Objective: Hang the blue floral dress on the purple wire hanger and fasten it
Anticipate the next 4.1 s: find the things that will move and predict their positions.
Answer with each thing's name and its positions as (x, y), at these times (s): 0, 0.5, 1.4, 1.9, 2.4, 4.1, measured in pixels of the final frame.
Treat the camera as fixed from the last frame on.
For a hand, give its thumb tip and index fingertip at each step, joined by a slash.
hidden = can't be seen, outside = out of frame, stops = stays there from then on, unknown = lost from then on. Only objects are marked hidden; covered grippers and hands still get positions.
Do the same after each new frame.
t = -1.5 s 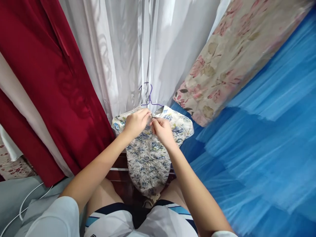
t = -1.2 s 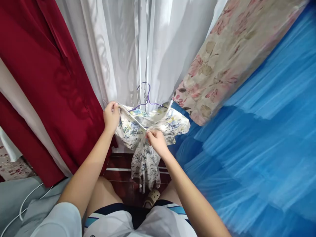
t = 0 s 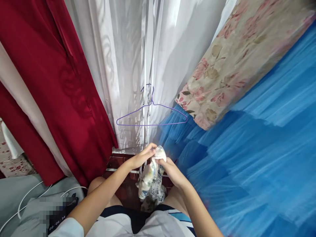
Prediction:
blue floral dress: (152, 176) (152, 175) (137, 144) (138, 149) (137, 149) (144, 155)
left hand: (157, 151)/(161, 152) (124, 158)/(123, 162) (116, 118)/(115, 120) (114, 119)/(117, 118) (121, 114)/(128, 110) (111, 117)/(111, 115)
right hand: (155, 161)/(152, 162) (167, 154)/(168, 153) (157, 131)/(161, 137) (158, 132)/(161, 138) (159, 133)/(161, 139) (187, 128)/(177, 127)

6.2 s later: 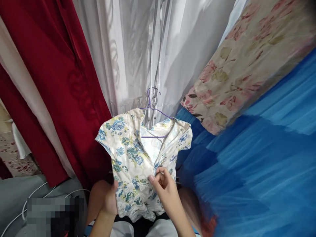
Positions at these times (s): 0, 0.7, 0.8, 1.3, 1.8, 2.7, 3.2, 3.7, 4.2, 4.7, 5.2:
blue floral dress: (140, 163) (140, 155) (140, 155) (141, 157) (141, 157) (154, 151) (155, 151) (156, 151) (157, 153) (152, 159) (148, 151)
left hand: (126, 182)/(130, 171) (137, 182)/(132, 172) (136, 184)/(131, 174) (135, 186)/(131, 173) (133, 181)/(127, 169) (154, 172)/(155, 175) (153, 170)/(159, 168) (154, 169)/(158, 169) (152, 115)/(154, 115) (153, 126)/(156, 126) (142, 120)/(148, 115)
right hand: (152, 176)/(155, 177) (154, 169)/(153, 174) (153, 167)/(154, 171) (154, 167)/(153, 173) (156, 169)/(156, 177) (154, 177)/(155, 177) (156, 176)/(159, 184) (157, 175)/(161, 183) (156, 180)/(160, 188) (159, 140)/(155, 144) (149, 129)/(148, 130)

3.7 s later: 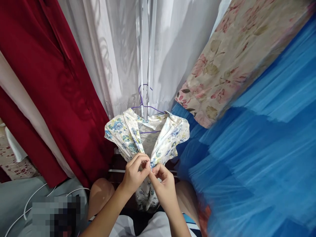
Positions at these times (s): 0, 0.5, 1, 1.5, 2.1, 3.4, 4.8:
blue floral dress: (148, 146) (149, 148) (144, 154) (142, 147) (141, 147) (146, 164) (138, 157)
left hand: (147, 163)/(150, 163) (143, 111)/(145, 111) (144, 122)/(147, 122) (134, 117)/(140, 112) (142, 119)/(146, 119) (125, 143)/(126, 143) (123, 155)/(121, 155)
right hand: (149, 169)/(153, 177) (148, 173)/(153, 181) (150, 135)/(147, 140) (141, 126)/(142, 126) (145, 119)/(145, 124) (147, 159)/(149, 163) (152, 113)/(153, 114)

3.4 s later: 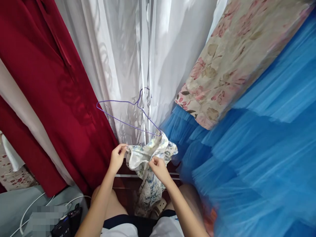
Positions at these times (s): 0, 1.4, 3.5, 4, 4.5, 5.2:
blue floral dress: (150, 168) (142, 162) hidden (103, 177) (141, 151) (146, 158)
purple wire hanger: (134, 112) (134, 112) hidden (128, 128) (149, 107) (149, 114)
left hand: (127, 147)/(129, 147) (127, 160)/(125, 160) unknown
right hand: (150, 163)/(153, 167) (155, 116)/(155, 117) (178, 190)/(150, 157) (154, 152)/(157, 130) (178, 128)/(181, 113) (151, 172)/(153, 173)

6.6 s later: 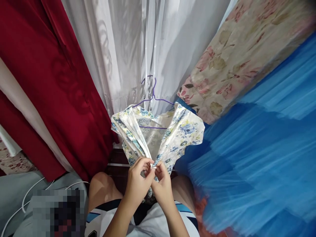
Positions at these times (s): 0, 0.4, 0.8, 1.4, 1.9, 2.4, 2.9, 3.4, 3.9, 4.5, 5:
blue floral dress: (157, 142) (157, 142) (159, 144) (160, 141) (152, 147) (151, 143) (154, 140) (154, 145) (160, 147) (163, 151) (171, 186)
left hand: (151, 169)/(154, 165) (150, 169)/(155, 167) (151, 129)/(153, 129) (149, 105)/(148, 107) (156, 117)/(157, 118) (148, 121)/(152, 122) (124, 99)/(119, 101) (108, 113)/(104, 116) (124, 139)/(123, 139) (161, 151)/(157, 157) (176, 162)/(166, 171)
right hand: (148, 172)/(154, 171) (150, 173)/(153, 178) (155, 175)/(162, 184) (158, 180)/(166, 186) (159, 127)/(153, 132) (153, 121)/(151, 126) (152, 129)/(155, 135) (149, 149)/(152, 154) (158, 154)/(162, 160) (152, 164)/(149, 152) (181, 169)/(174, 173)

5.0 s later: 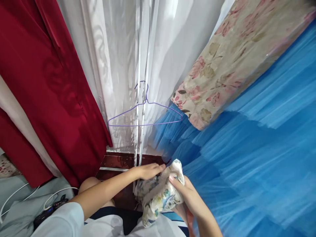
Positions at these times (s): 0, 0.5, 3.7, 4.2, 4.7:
blue floral dress: (160, 192) (152, 181) hidden hidden (129, 161)
purple wire hanger: (146, 111) (146, 111) hidden hidden (139, 111)
left hand: (167, 166)/(157, 176) (113, 157)/(116, 159) unknown
right hand: (170, 175)/(163, 178) (169, 171)/(169, 172) unknown

